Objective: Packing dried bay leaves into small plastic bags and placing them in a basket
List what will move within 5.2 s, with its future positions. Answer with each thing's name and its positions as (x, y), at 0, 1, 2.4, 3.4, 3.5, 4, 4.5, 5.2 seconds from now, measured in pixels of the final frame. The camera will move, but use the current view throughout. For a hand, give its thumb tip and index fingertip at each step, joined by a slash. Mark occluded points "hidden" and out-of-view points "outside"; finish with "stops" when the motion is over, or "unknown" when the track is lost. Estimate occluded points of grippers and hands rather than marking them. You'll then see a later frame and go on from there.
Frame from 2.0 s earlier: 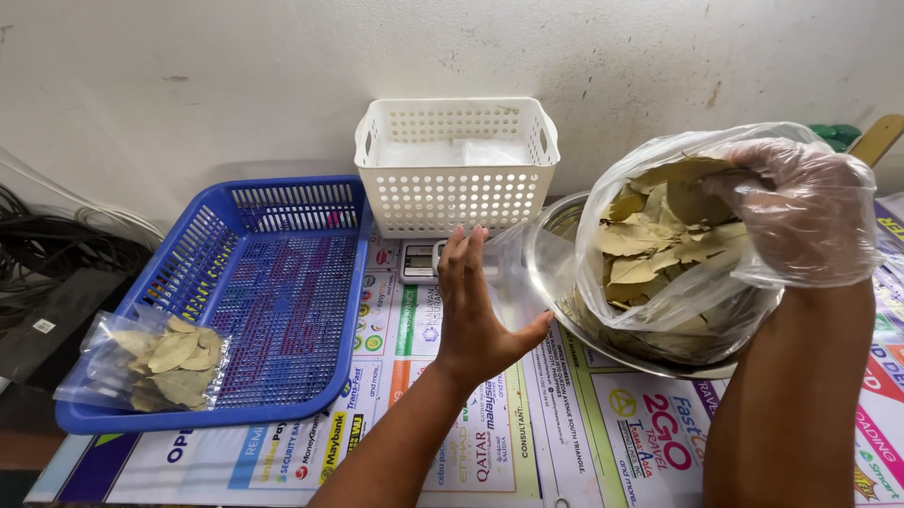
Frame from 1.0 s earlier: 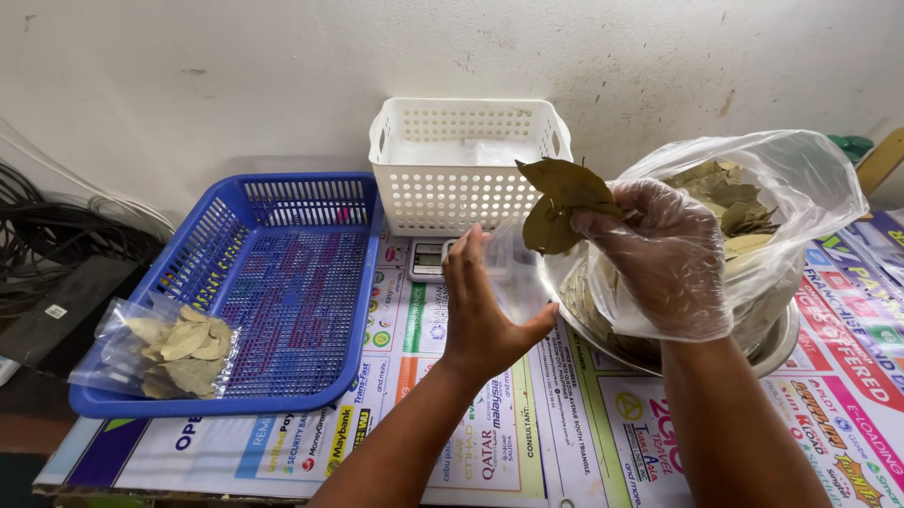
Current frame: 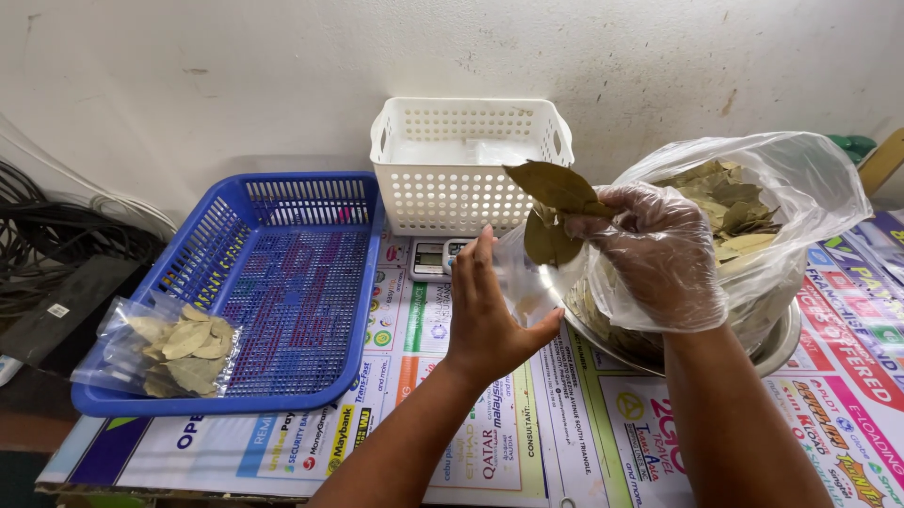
bunch of dried bay leaves: (554, 206) (540, 217) (520, 276) (518, 291) stops
bunch of dried bay leaves: hidden hidden hidden hidden hidden hidden (703, 220) (733, 152)
left hand: (555, 314)/(489, 229) (558, 317)/(491, 227) (570, 324)/(458, 221) (494, 275)/(500, 223) (489, 273)/(495, 217) (493, 276)/(500, 228) stops
right hand: (562, 209)/(581, 199) (548, 232)/(565, 239) (545, 265)/(544, 256) (568, 246)/(551, 244) (570, 251)/(542, 236) (725, 195)/(731, 196) (713, 237)/(699, 214) (724, 163)/(749, 157)

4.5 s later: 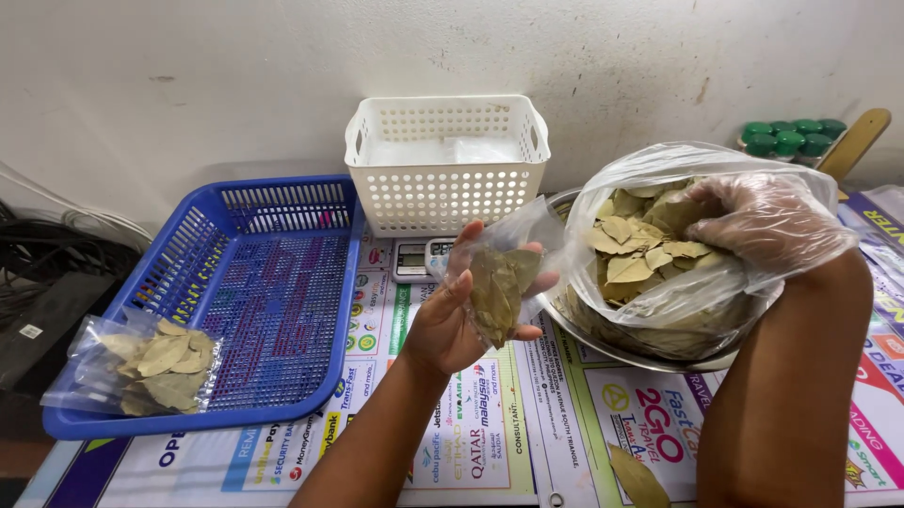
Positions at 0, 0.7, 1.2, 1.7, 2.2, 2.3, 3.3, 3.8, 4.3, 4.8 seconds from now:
small clear plastic bag: (508, 270) (508, 271) (518, 277) (518, 274) (522, 271) (524, 271) (524, 272) (526, 272) (527, 271) (515, 269)
bunch of dried bay leaves: (500, 291) (501, 292) (510, 300) (516, 311) hidden hidden hidden hidden hidden hidden
bunch of dried bay leaves: (681, 210) (703, 142) (588, 232) (526, 264) (533, 275) (535, 275) (532, 283) (535, 286) (533, 285) (518, 276)
left hand: (471, 278)/(479, 228) (470, 281)/(480, 228) (482, 287)/(496, 233) (503, 283)/(511, 233) (513, 289)/(514, 245) (513, 289)/(515, 245) (508, 296)/(509, 233) (508, 294)/(515, 240) (501, 297)/(510, 239) (495, 287)/(505, 235)
right hand: (691, 227)/(676, 204) (695, 153)/(718, 147) (605, 224)/(581, 212) (550, 246)/(544, 243) (627, 179)/(607, 175) (615, 229)/(604, 196) (549, 231)/(551, 217) (561, 203)/(567, 179) (575, 194)/(593, 193) (575, 212)/(560, 205)

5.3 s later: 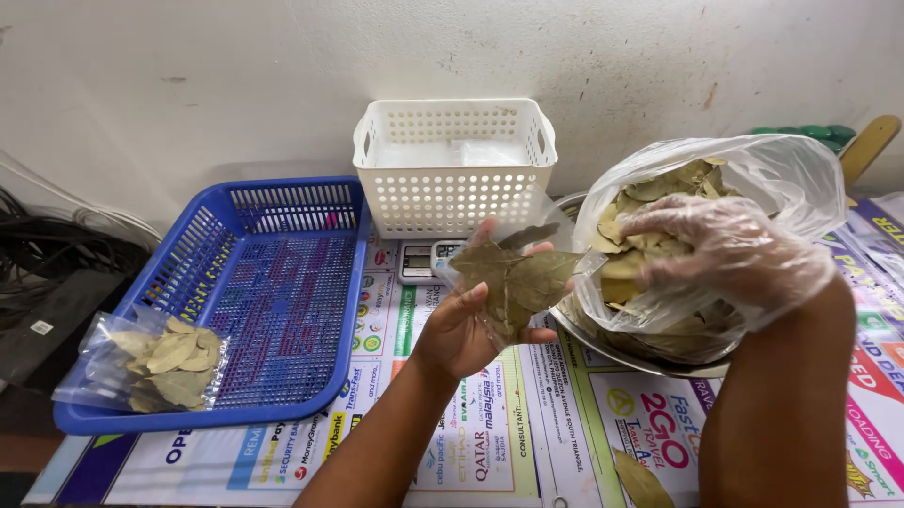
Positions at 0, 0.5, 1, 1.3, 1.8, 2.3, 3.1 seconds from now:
dried bay leaf: hidden (655, 196) (705, 142) (668, 185) (541, 254) (519, 261) (509, 256)
left hand: (486, 289)/(489, 224) (484, 293)/(490, 224) (482, 293)/(490, 224) (487, 297)/(504, 235) (511, 317)/(531, 240) (506, 302)/(535, 251) (502, 298)/(528, 254)
right hand: (630, 271)/(617, 230) (664, 230)/(650, 189) (716, 148)/(730, 138) (691, 196)/(688, 176) (583, 241)/(571, 232) (544, 242)/(547, 239) (655, 200)/(664, 189)

